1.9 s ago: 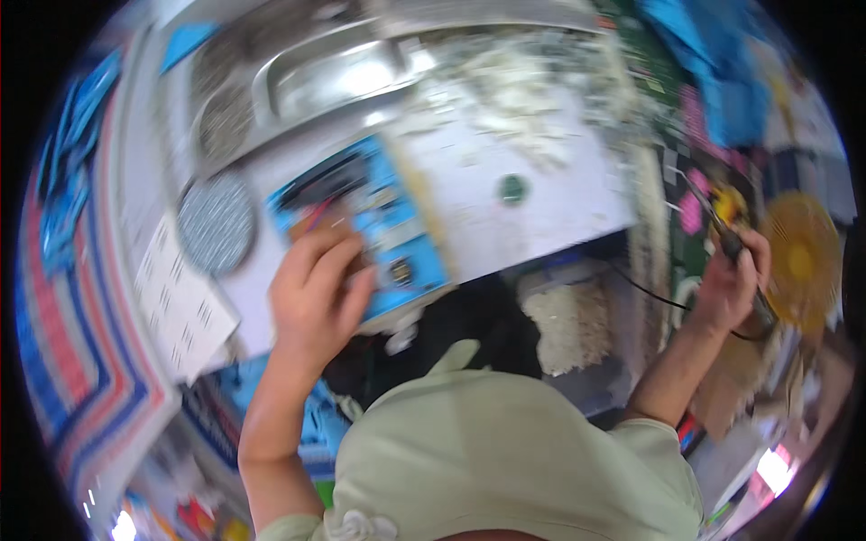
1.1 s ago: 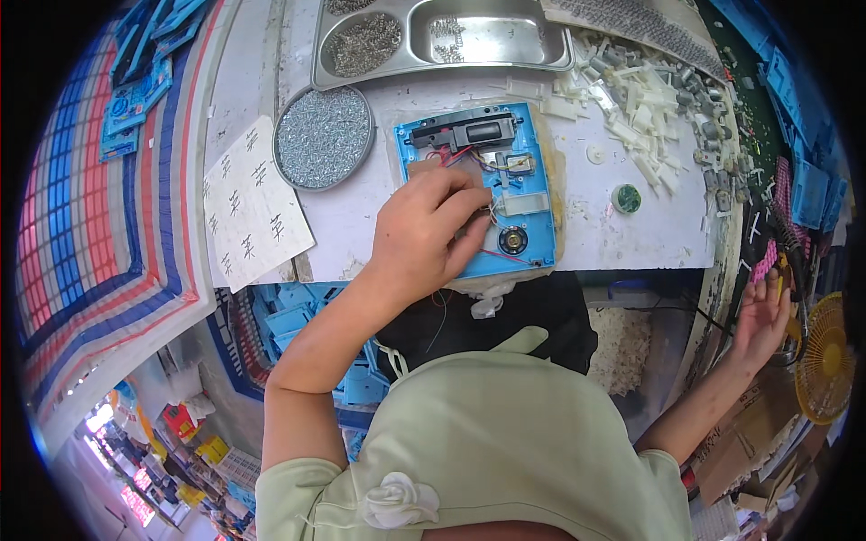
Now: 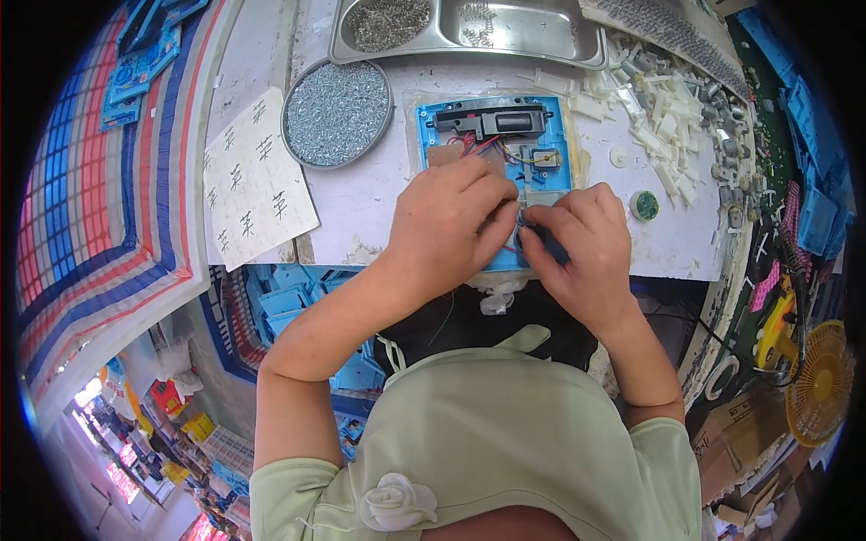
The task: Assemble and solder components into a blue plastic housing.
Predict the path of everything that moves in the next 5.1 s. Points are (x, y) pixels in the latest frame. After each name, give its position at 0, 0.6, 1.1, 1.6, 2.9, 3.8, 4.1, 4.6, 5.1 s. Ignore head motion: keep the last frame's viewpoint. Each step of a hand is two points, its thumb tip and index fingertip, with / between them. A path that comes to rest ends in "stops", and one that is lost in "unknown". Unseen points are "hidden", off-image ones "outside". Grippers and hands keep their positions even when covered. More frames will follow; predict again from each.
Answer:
left hand: (500, 208)/(509, 192) (504, 187)/(527, 161) (523, 179)/(535, 154) (530, 165)/(532, 155) (525, 148)/(533, 98) (470, 228)/(432, 153) (466, 229)/(427, 156) (454, 234)/(423, 176) (332, 137)/(324, 126)
right hand: (528, 238)/(534, 220) (551, 165)/(575, 163) (566, 164)/(581, 171) (562, 164)/(580, 169) unknown

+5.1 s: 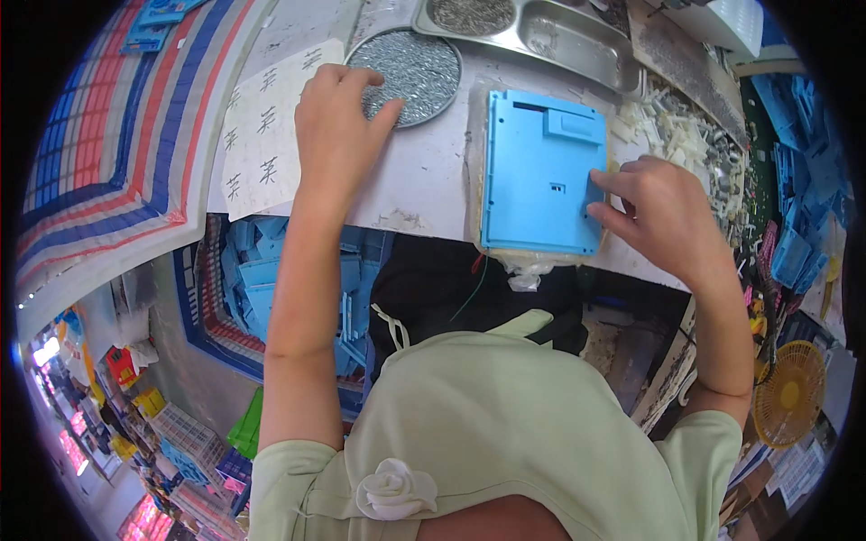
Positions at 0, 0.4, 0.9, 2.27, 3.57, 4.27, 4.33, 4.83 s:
left hand: (396, 99)/(390, 87) (391, 85)/(378, 88) (430, 93)/(412, 110) (510, 126)/(480, 128) (380, 83)/(358, 96) (490, 164)/(476, 161) (500, 174)/(492, 165) (575, 234)/(575, 221)
right hand: (601, 205)/(600, 182) (422, 58)/(419, 56) (438, 39)/(444, 33) (598, 123)/(592, 118) (539, 60)/(541, 56) (602, 184)/(605, 173) (601, 186)/(603, 173) (621, 204)/(619, 165)

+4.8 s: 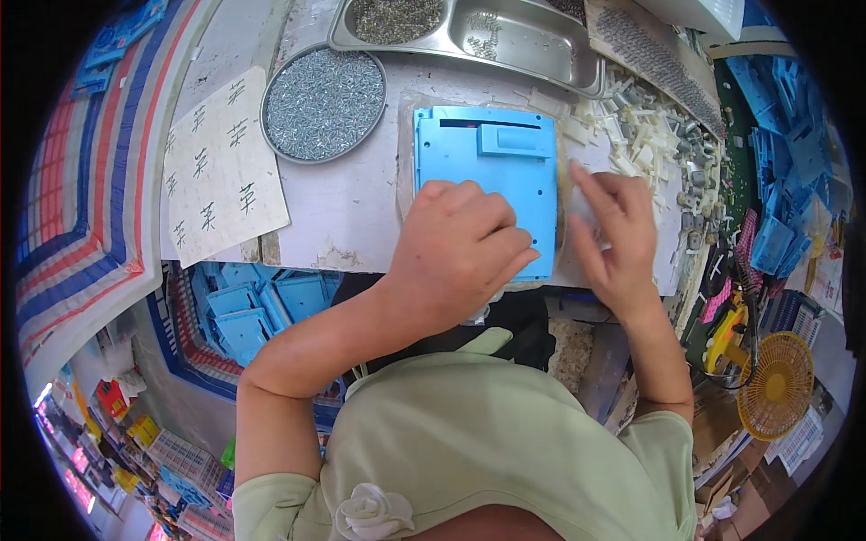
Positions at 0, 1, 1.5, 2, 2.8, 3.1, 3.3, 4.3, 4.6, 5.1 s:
grey electric screwdriver: hidden hidden (737, 149) (792, 355) (763, 364) (719, 365) (672, 392) (713, 228) (700, 103) (696, 218)
left hand: (523, 258)/(520, 245) (303, 114)/(295, 113) (327, 120)/(313, 128) (546, 259)/(533, 260) (524, 268)/(521, 264) (486, 235)/(478, 231) (487, 235)/(473, 234) (491, 238)/(481, 231) (493, 245)/(489, 236) (492, 235)/(489, 225)

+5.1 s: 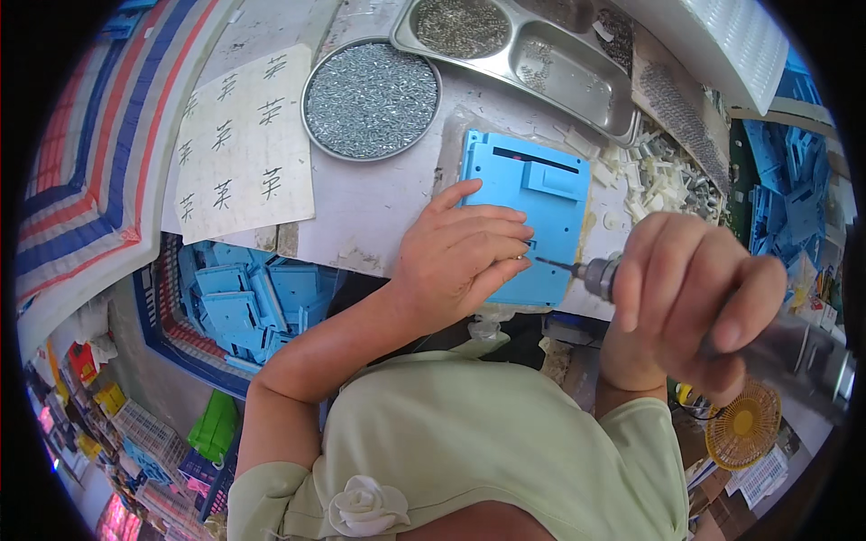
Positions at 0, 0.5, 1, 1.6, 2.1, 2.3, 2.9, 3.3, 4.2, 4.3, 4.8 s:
grey electric screwdriver: (737, 331) (700, 305) (670, 119) (670, 143) (652, 111) (640, 105) (637, 150) (688, 264) (611, 331) (602, 330) (562, 399)
left hand: (517, 260)/(519, 252) (499, 258)/(499, 246) (422, 185)/(424, 178) (476, 178)/(474, 163) (441, 172)/(433, 164) (489, 246)/(484, 239) (484, 251)/(486, 246) (470, 241)/(470, 233) (418, 250)/(399, 248) (424, 260)/(402, 258) (455, 275)/(451, 264)
right hand: (717, 407)/(729, 344) (669, 385)/(669, 304) (636, 115)/(594, 62) (667, 162)/(620, 91) (556, 99)/(567, 62) (531, 98)/(546, 69) (497, 140)/(526, 135) (710, 341)/(701, 245) (475, 321)/(504, 273) (459, 317)/(488, 269) (489, 413)/(517, 322)

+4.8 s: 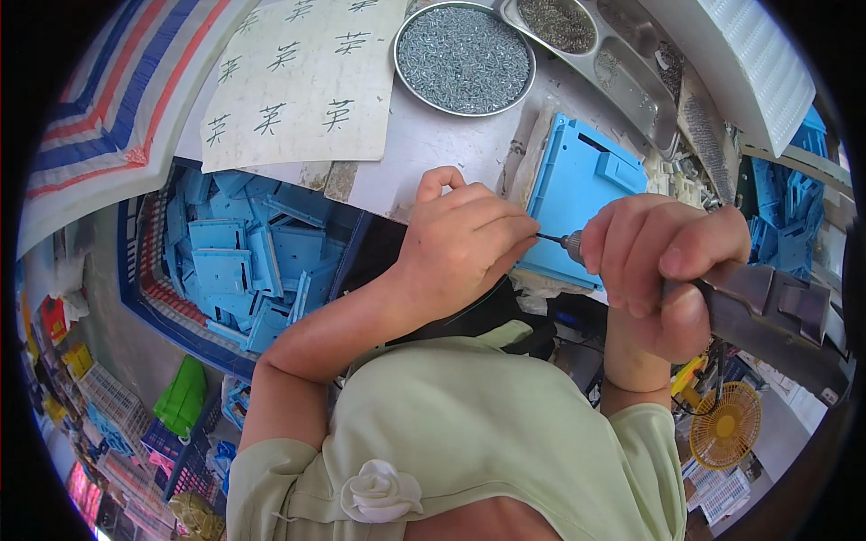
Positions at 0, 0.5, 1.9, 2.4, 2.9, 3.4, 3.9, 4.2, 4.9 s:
blue plastic housing with electronics: (578, 203) (578, 203) (578, 203) (578, 203) (581, 207) (211, 242) hidden hidden hidden
blue plastic back cover: (582, 202) (582, 202) (582, 202) (582, 202) (585, 206) (215, 235) hidden hidden hidden
grey electric screwdriver: (731, 304) (717, 286) (657, 391) (772, 305) (755, 327) (793, 327) (818, 269) (834, 271) (823, 227)
left hand: (523, 243)/(530, 230) (502, 214)/(500, 208) (482, 196)/(521, 172) (573, 239)/(600, 229) (585, 220)/(605, 199) (212, 279)/(212, 268) outside unknown
right hand: (682, 325)/(681, 258) (653, 285)/(663, 237) (550, 341)/(571, 317) (736, 265)/(745, 250) (701, 295)/(703, 276) (772, 303)/(776, 278) (775, 253)/(763, 214) (771, 273)/(762, 244) (760, 228)/(793, 218)

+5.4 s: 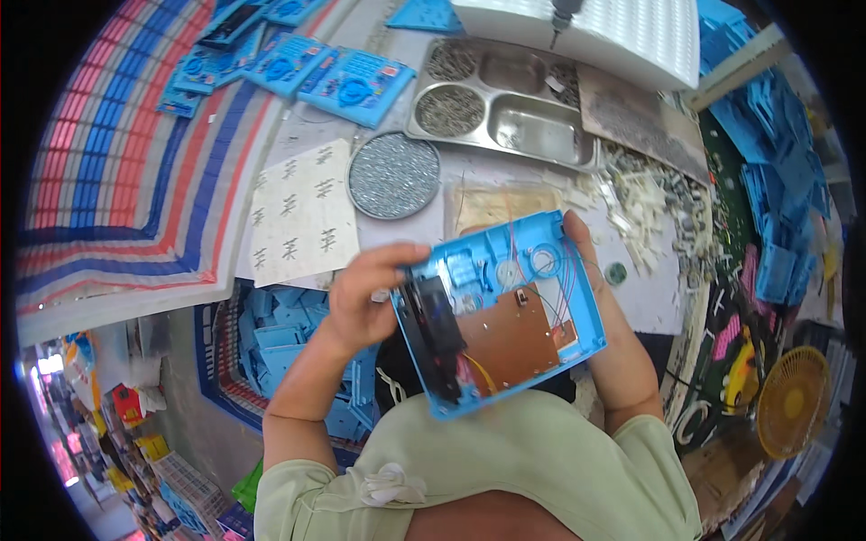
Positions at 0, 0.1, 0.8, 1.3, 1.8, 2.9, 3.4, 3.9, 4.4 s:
blue housing with brown circuit board: (498, 314) (510, 292) (508, 243) (510, 250) stops
small round black speaker: hidden hidden hidden hidden hidden hidden outside (523, 90) (533, 286)
left hand: (413, 288)/(405, 265) (422, 232)/(413, 193) (476, 318)/(480, 307) (508, 335)/(530, 314) (516, 339)/(532, 329) (467, 330)/(471, 317) (471, 335)/(474, 322) (469, 327)/(470, 314) (466, 327)/(469, 310)
right hand: (547, 199)/(478, 230) (589, 216)/(526, 224) (549, 296)/(559, 286) (559, 267)/(562, 257) (548, 381)/(535, 370) (641, 193)/(642, 172) outside outside (541, 290)/(536, 278)

